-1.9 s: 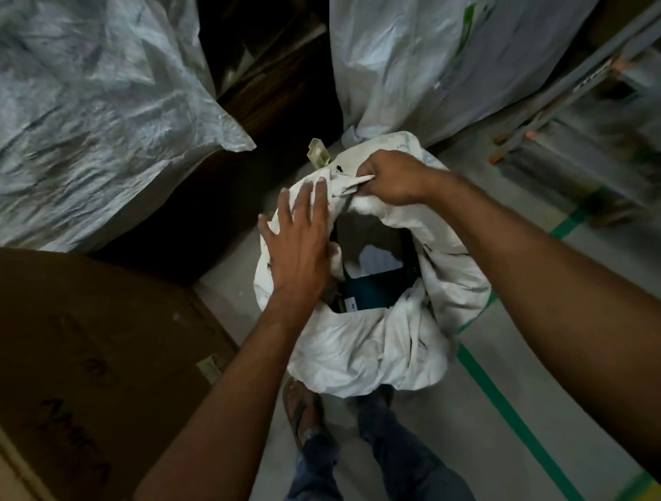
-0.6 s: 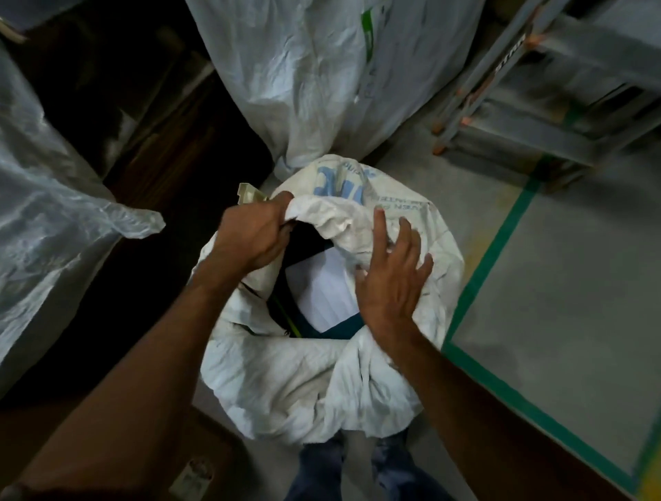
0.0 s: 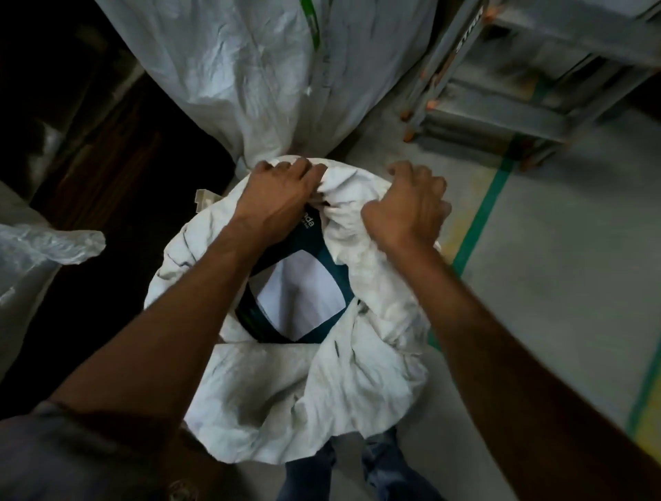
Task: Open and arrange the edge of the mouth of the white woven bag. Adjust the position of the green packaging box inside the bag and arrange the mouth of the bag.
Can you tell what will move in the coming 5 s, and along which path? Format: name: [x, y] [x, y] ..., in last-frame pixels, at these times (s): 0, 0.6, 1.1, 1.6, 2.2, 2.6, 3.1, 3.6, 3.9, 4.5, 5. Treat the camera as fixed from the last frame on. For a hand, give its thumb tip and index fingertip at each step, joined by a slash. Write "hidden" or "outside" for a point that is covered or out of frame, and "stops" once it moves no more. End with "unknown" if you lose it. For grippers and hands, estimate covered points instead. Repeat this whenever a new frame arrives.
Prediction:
white woven bag: [294, 315] [310, 314] [322, 314] [320, 286] [328, 320] [322, 351] [337, 364] [361, 393] [362, 408] [342, 343] [336, 366]
left hand: [306, 199]/[309, 171] [349, 229]/[390, 178] [372, 202]/[358, 189] [446, 363]/[405, 291] [399, 429]/[393, 391] [323, 405]/[325, 395] [354, 440]/[347, 405] [343, 401]/[344, 384] [331, 429]/[337, 435] [266, 352]/[248, 351] [254, 394]/[264, 387]
right hand: [367, 209]/[385, 186] [428, 241]/[417, 237] [368, 279]/[414, 255] [444, 299]/[431, 286] [441, 370]/[420, 352] [416, 450]/[408, 413] [378, 391]/[375, 384] [401, 402]/[388, 383] [371, 452]/[342, 403] [347, 418]/[341, 417] [252, 329]/[212, 328]

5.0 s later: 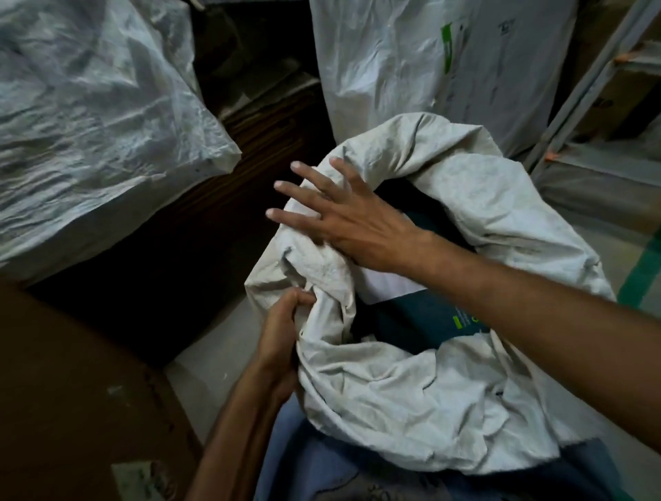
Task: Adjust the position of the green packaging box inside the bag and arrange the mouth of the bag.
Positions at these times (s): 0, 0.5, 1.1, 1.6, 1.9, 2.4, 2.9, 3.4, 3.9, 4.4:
white woven bag: [423, 305] [421, 276] [405, 259] [393, 256] [393, 256] [383, 260] [418, 269] [388, 250] [393, 257] [399, 272]
left hand: [311, 304]/[325, 299] [287, 235]/[280, 238] [320, 210]/[290, 194] [305, 187]/[289, 191] [336, 155]/[325, 162] [374, 159]/[374, 143] [388, 146]/[375, 163] [456, 161]/[450, 160] [492, 194]/[491, 184] [503, 208]/[490, 191]
right hand: [337, 216]/[299, 207] [305, 199]/[285, 193] [295, 159]/[319, 175] [352, 159]/[356, 160] [351, 149]/[363, 140] [395, 160]/[416, 163] [455, 192]/[472, 180] [458, 194]/[495, 165] [509, 212]/[505, 221] [520, 270]/[544, 231]

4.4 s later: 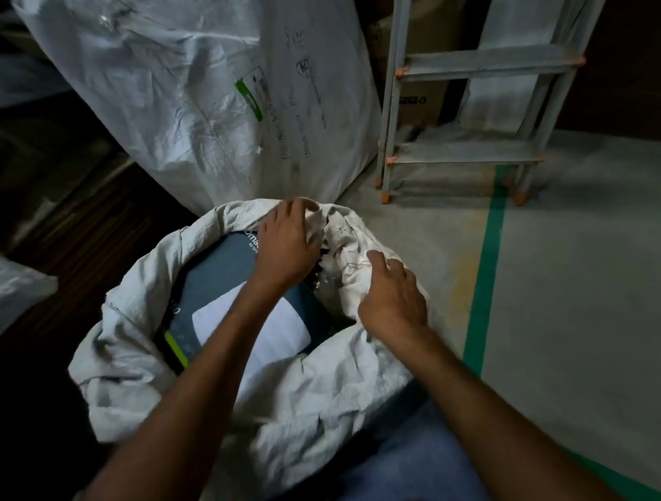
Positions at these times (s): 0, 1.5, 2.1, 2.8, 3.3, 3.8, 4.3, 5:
white woven bag: [253, 346] [250, 443] [262, 416] [267, 423] [257, 449] [259, 401] [264, 378] [230, 340]
left hand: [329, 246]/[317, 231] [228, 445]/[238, 437] outside/[259, 405] outside/[237, 428] [174, 491]/[154, 494] [159, 427]/[116, 433] [133, 427]/[154, 419] [109, 367]/[115, 370]
right hand: [362, 298]/[371, 253] [320, 382]/[303, 379] [347, 464]/[296, 428] [353, 462]/[327, 467] outside/[229, 433] outside/[229, 488] [178, 360]/[95, 358] [105, 332]/[104, 304]

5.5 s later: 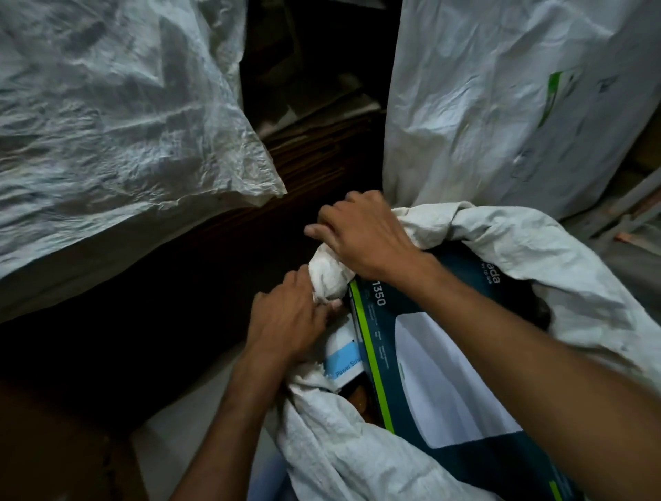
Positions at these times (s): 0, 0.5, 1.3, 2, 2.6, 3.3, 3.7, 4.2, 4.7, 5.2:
white woven bag: [465, 362] [466, 352] [479, 360] [457, 354] [465, 367] [473, 379] [507, 437] outside outside outside
left hand: [341, 296]/[315, 268] [372, 246]/[351, 242] [471, 218]/[450, 221] [509, 235]/[495, 237] [577, 275]/[581, 262] outside/[630, 375] outside/[650, 500] outside outside outside
right hand: [309, 227]/[331, 230] [383, 237]/[379, 234] [506, 245]/[518, 229] [532, 307]/[568, 264] [608, 317]/[646, 294] [657, 372]/[635, 351] outside outside/[655, 416] outside outside

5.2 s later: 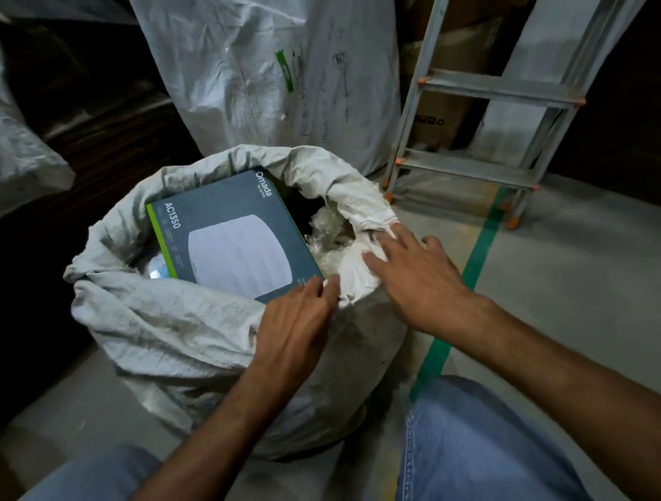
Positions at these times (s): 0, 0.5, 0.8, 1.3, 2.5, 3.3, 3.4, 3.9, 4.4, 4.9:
white woven bag: [238, 305] [237, 310] [244, 307] [242, 310] [251, 306] [247, 309] [253, 317] [252, 309] [250, 315] [261, 314]
green Omada Wi-Fi box: [239, 256] [239, 256] [239, 256] [239, 256] [239, 256] [241, 253] [237, 280] [231, 284] stops
left hand: [315, 319]/[329, 281] [325, 345]/[314, 307] [275, 355]/[271, 315] [228, 394]/[231, 339] [135, 413]/[174, 342] [170, 351]/[193, 310] [159, 416]/[192, 360] [166, 404]/[203, 358] [153, 346]/[169, 323] [107, 290]/[98, 289]
right hand: [391, 284]/[370, 247] [369, 287]/[360, 278] [352, 294]/[333, 274] [307, 332]/[298, 319] [272, 363]/[238, 337] [244, 341]/[245, 325] [264, 371]/[257, 367] [199, 426]/[234, 380] [253, 397]/[237, 394] [233, 416]/[228, 403]

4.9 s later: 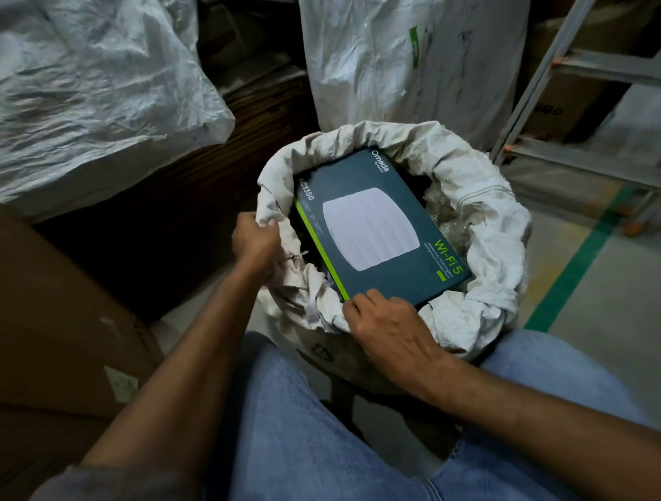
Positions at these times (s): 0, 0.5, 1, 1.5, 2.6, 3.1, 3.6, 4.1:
white woven bag: [390, 258] [382, 263] [377, 260] [386, 257] [370, 248] [374, 241] [382, 242] [385, 235]
left hand: [270, 218]/[259, 218] [251, 217]/[264, 222] [263, 176]/[254, 189] [252, 170]/[231, 159] [506, 279]/[493, 262] [487, 278]/[480, 261] [528, 267]/[491, 228] [460, 290]/[473, 269]
right hand: [363, 334]/[360, 323] [313, 200]/[282, 163] [274, 174]/[266, 152] [329, 154]/[317, 132] [480, 201]/[503, 183] [510, 196]/[517, 201] [551, 201]/[545, 201] [509, 258]/[489, 241]

